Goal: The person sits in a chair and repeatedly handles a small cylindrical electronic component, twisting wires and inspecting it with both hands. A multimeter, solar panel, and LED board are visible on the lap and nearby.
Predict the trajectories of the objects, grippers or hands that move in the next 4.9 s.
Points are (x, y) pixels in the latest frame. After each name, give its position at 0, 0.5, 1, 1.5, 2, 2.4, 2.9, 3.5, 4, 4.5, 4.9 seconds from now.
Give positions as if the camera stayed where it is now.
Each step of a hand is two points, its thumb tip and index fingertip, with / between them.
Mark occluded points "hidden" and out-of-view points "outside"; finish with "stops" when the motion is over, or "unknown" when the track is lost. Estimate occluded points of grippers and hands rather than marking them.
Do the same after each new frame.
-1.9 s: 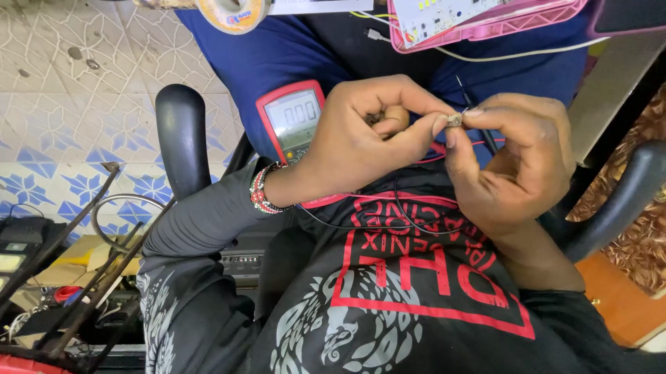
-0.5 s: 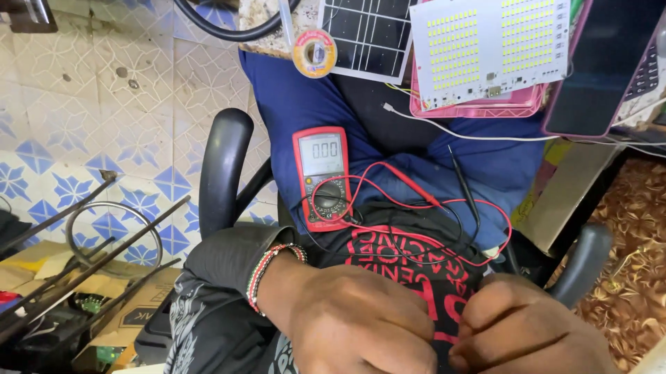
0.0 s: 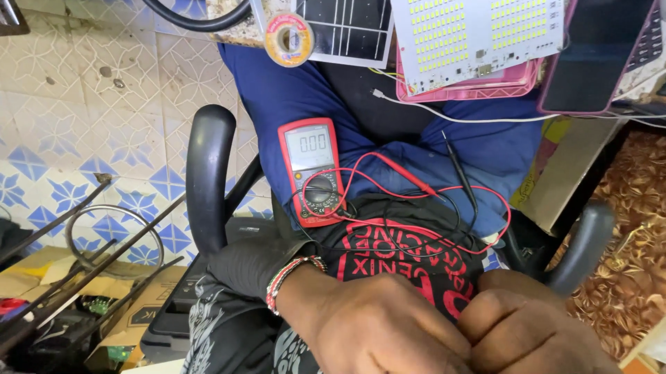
small cylindrical metal electronic component: hidden hidden hidden hidden (471, 250) (479, 245) (472, 230) (457, 222) (459, 226) (466, 217) (469, 208)
left hand: (412, 373)/(433, 373) (417, 367)/outside (446, 362)/(424, 369) (444, 347)/(470, 367) (457, 246)/(460, 229) (457, 255)/(466, 238) (460, 235)/(465, 208) (447, 216)/(448, 208) (451, 228)/(444, 209) (455, 211)/(451, 206) (452, 205)/(456, 195)

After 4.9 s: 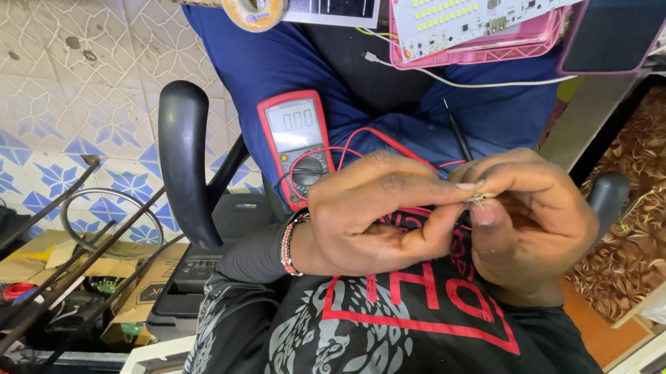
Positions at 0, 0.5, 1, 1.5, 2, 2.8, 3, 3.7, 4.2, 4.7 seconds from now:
small cylindrical metal electronic component: (478, 197) (467, 191) (459, 186) (469, 180) (469, 180) (467, 165) (464, 161) (473, 166) (462, 169) (447, 176)
left hand: (457, 194)/(463, 187) (451, 193)/(457, 181) (446, 189)/(447, 186) (448, 183)/(451, 170) (453, 176)/(457, 171) (448, 165)/(451, 164) (444, 163)/(446, 164) (422, 154)/(436, 159) (452, 173)/(450, 159) (440, 178)/(439, 166)
right hand: (480, 201)/(480, 191) (471, 190)/(466, 186) (464, 183)/(449, 191) (472, 191)/(464, 178) (466, 183)/(477, 172) (464, 168)/(479, 161) (462, 167)/(472, 162) (472, 171)/(473, 162) (462, 170)/(484, 161) (447, 178)/(463, 170)

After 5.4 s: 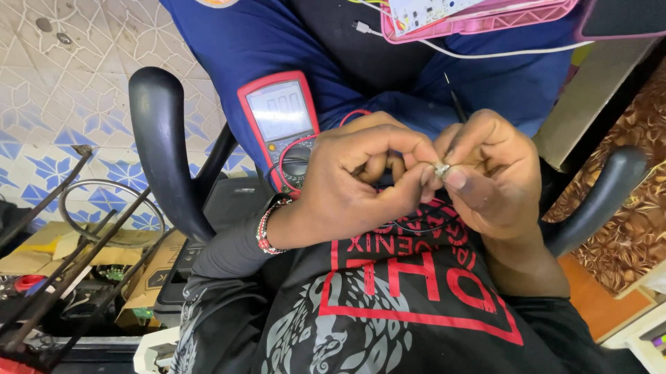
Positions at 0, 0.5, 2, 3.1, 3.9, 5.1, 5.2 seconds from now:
small cylindrical metal electronic component: (441, 169) (437, 168) (421, 182) (472, 191) (441, 170) (424, 150) (407, 135)
left hand: (432, 165)/(434, 165) (426, 164)/(426, 163) (413, 184)/(401, 185) (429, 206)/(425, 192) (433, 181)/(432, 170) (411, 151)/(414, 143) (397, 138)/(397, 130)
right hand: (446, 175)/(455, 162) (442, 170)/(457, 157) (431, 178)/(433, 182) (477, 192)/(488, 189) (444, 170)/(450, 172) (469, 186)/(463, 180) (478, 228)/(482, 213)

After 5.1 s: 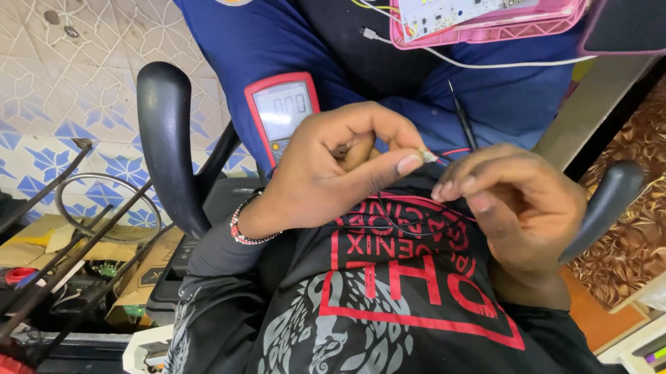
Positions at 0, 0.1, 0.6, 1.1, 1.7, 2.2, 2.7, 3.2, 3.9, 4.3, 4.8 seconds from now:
small cylindrical metal electronic component: (429, 157) (412, 142) (424, 146) (452, 160) (443, 142) (451, 148) (455, 154) (455, 164) (454, 158) (447, 153) (438, 143)
left hand: (416, 158)/(418, 150) (402, 144)/(403, 137) (411, 146)/(413, 135) (439, 164)/(439, 150) (434, 141)/(430, 137) (436, 146)/(441, 134) (438, 147)/(444, 142) (439, 164)/(450, 151) (446, 164)/(443, 145) (443, 154)/(437, 151) (435, 146)/(429, 140)
right hand: (471, 194)/(464, 188) (478, 235)/(483, 220) (437, 308)/(454, 281) (466, 160)/(465, 149) (488, 152)/(456, 144) (453, 154)/(466, 142) (459, 157)/(471, 151) (465, 168)/(476, 156) (466, 157)/(465, 149) (614, 82)/(614, 77) outside

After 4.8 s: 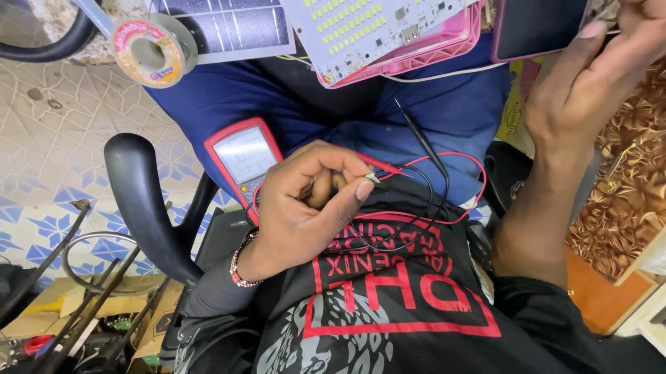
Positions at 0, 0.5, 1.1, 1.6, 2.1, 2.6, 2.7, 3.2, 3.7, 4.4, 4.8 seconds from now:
small cylindrical metal electronic component: (371, 178) (370, 176) (374, 178) (373, 180) (373, 179) (372, 179) (374, 180) (377, 179) (381, 181) (386, 180) (399, 202)
left hand: (369, 181)/(364, 176) (367, 180)/(361, 174) (369, 179)/(366, 175) (367, 181)/(369, 177) (367, 180)/(368, 176) (366, 179)/(367, 174) (367, 180)/(368, 175) (371, 181)/(371, 175) (375, 183)/(375, 177) (381, 181)/(380, 180) (388, 205)/(386, 205)
right hand: (604, 29)/outside (605, 33)/outside (582, 71)/(585, 49) (563, 19)/outside (559, 13)/outside (558, 12)/outside (554, 10)/outside (594, 19)/outside (539, 40)/outside (493, 151)/(481, 132) (413, 205)/(409, 192)

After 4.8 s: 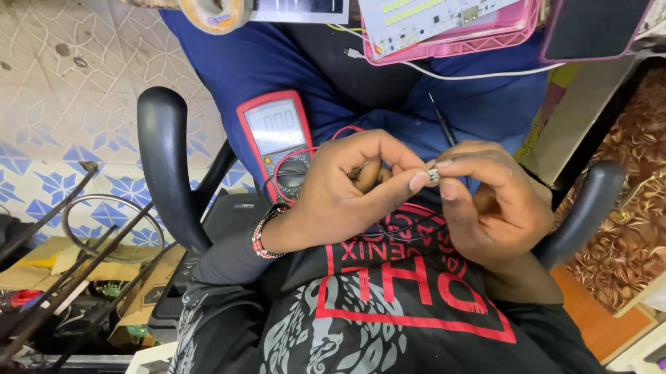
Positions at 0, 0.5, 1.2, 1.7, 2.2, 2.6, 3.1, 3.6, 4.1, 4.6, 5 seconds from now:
small cylindrical metal electronic component: (433, 176) (430, 182) (428, 182) (428, 178) (442, 187) (436, 199) (441, 201) (436, 193) (431, 186) (414, 182) (410, 174)
left hand: (422, 176)/(419, 177) (423, 183)/(414, 187) (417, 185)/(408, 182) (419, 179)/(410, 177) (437, 209)/(434, 168) (428, 209)/(434, 183) (427, 196)/(427, 179) (426, 193)/(426, 183) (428, 199)/(429, 196) (407, 192)/(411, 185) (403, 183)/(405, 173)
right hand: (448, 179)/(443, 169) (438, 179)/(430, 180) (439, 205)/(452, 192) (431, 186)/(445, 180) (451, 188)/(456, 182) (450, 198)/(444, 197) (439, 214)/(459, 185) (442, 195)/(447, 181) (444, 201)/(451, 186) (583, 75)/(601, 52) (606, 72)/(624, 45)

